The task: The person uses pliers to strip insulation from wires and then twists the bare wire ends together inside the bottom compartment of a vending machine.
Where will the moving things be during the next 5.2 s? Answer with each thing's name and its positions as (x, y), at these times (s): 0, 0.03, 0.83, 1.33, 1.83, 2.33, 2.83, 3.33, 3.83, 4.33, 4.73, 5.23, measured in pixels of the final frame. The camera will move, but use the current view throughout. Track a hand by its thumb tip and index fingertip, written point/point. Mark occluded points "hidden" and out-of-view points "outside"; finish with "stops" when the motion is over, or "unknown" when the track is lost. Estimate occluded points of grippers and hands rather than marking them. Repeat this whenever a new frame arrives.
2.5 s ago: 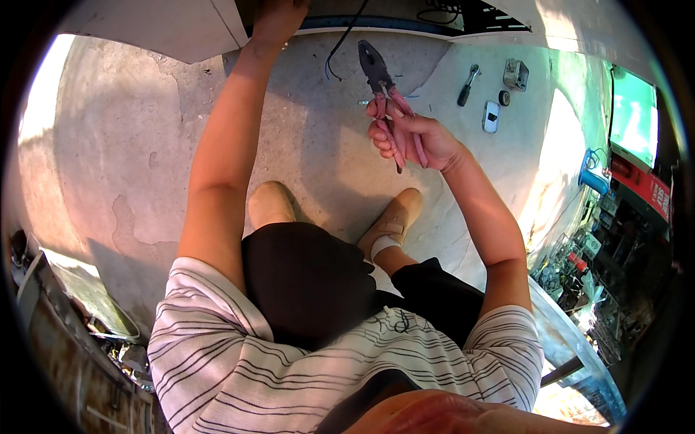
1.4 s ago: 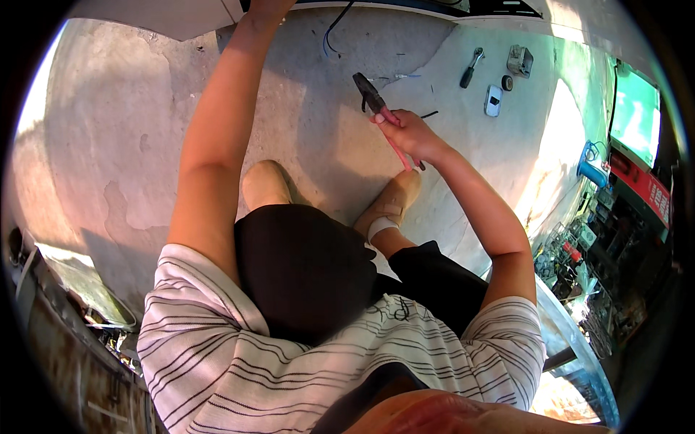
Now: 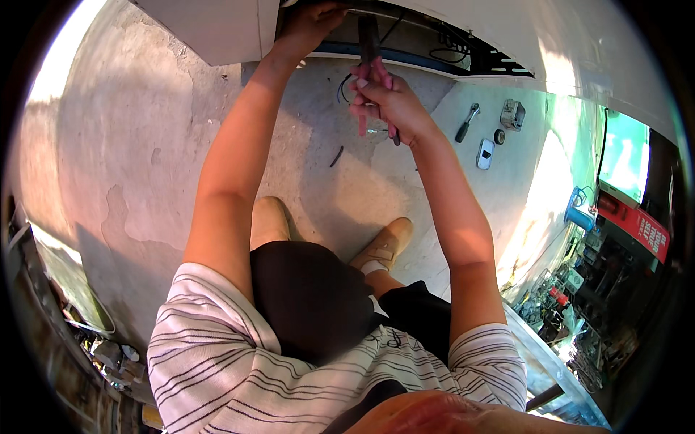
pink-handled pliers: (372, 67) (372, 66) (364, 51) (362, 41) (362, 39) (363, 39) (372, 37) (369, 30) (361, 30) (370, 35) (363, 31) (387, 40)
left hand: (339, 16)/(340, 5) (339, 16)/(340, 5) (340, 10)/(331, 4) (334, 11)/outside (336, 9)/(333, 1) (336, 8)/(334, 2) (360, 8)/outside outside outside (357, 6)/outside outside (373, 15)/outside
right hand: (359, 78)/(353, 76) (358, 77)/(352, 76) (352, 54)/(347, 64) (347, 43)/(344, 50) (344, 42)/(342, 47) (348, 40)/(347, 49) (358, 37)/(363, 45) (352, 34)/(354, 43) (351, 26)/(345, 34) (359, 32)/(355, 42) (352, 28)/(349, 37) (372, 42)/(373, 47)

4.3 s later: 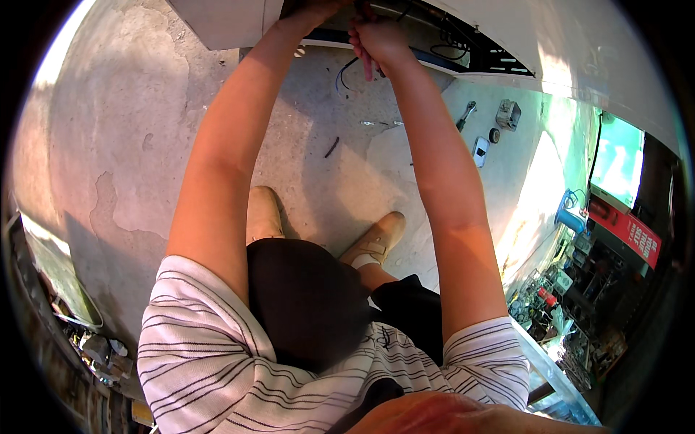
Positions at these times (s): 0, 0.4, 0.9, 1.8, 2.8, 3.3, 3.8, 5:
pink-handled pliers: (364, 24) (357, 19) (381, 30) (362, 19) (356, 28) (351, 24) (344, 28) (377, 46)
left hand: outside outside (368, 5)/outside outside outside outside outside (343, 2)/outside
right hand: (353, 21)/(348, 31) (346, 16)/(342, 26) (366, 31)/(366, 36) (347, 14)/(342, 25) (347, 16)/(341, 21) (343, 11)/(338, 14) (338, 10)/(332, 13) (368, 48)/(362, 49)

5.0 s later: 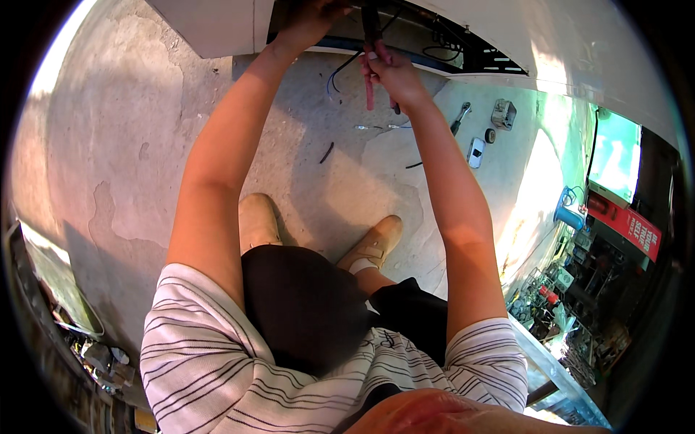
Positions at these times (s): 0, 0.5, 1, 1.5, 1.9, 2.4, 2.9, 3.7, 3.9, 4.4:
pink-handled pliers: (376, 52) (373, 45) (367, 43) (362, 35) (360, 35) (366, 35) (364, 31) (358, 33) (351, 32) (372, 52)
left hand: (342, 9)/outside (334, 9)/(333, 5) (334, 0)/outside (334, 5)/outside (329, 7)/outside (337, 7)/(338, 3) outside outside outside (338, 19)/outside
right hand: (366, 54)/(361, 55) (362, 47)/(361, 54) (352, 48)/(356, 54) (347, 35)/(348, 41) (344, 33)/(345, 42) (350, 32)/(354, 35) (349, 26)/(340, 18) (349, 24)/(344, 26) (347, 20)/(341, 22) (375, 45)/(356, 41)

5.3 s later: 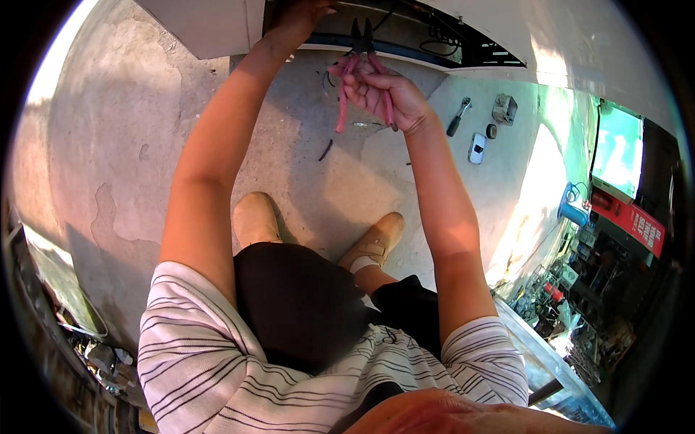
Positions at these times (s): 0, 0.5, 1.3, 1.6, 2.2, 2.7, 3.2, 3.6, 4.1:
pink-handled pliers: (363, 67) (372, 57) (358, 31) (356, 31) (359, 30) (371, 29) (359, 23) (352, 25) (344, 27)
left hand: (316, 3)/outside (328, 3)/outside outside (322, 2)/outside (328, 1)/outside (353, 2)/outside outside stops
right hand: (363, 71)/(345, 56) (362, 69)/(359, 68) (342, 33)/(347, 41) (340, 32)/(345, 36) (343, 26)/(352, 31) (359, 26)/(354, 28) (343, 20)/(334, 11) (341, 17)/(334, 13) (338, 19)/(332, 18)

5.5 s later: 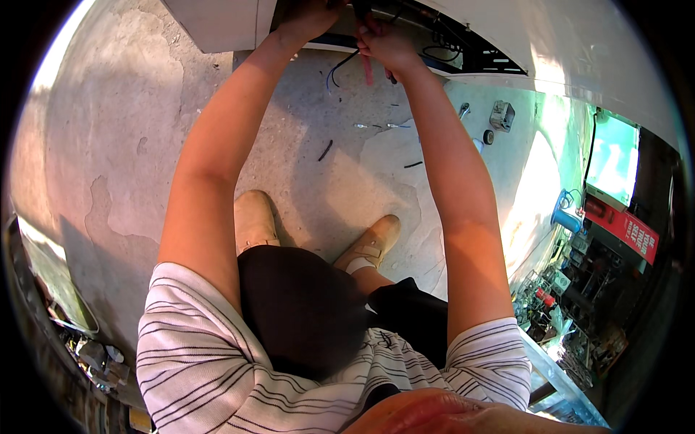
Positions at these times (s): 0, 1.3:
left hand: outside (360, 4)/outside
right hand: (356, 27)/(354, 35) (363, 27)/(367, 12)

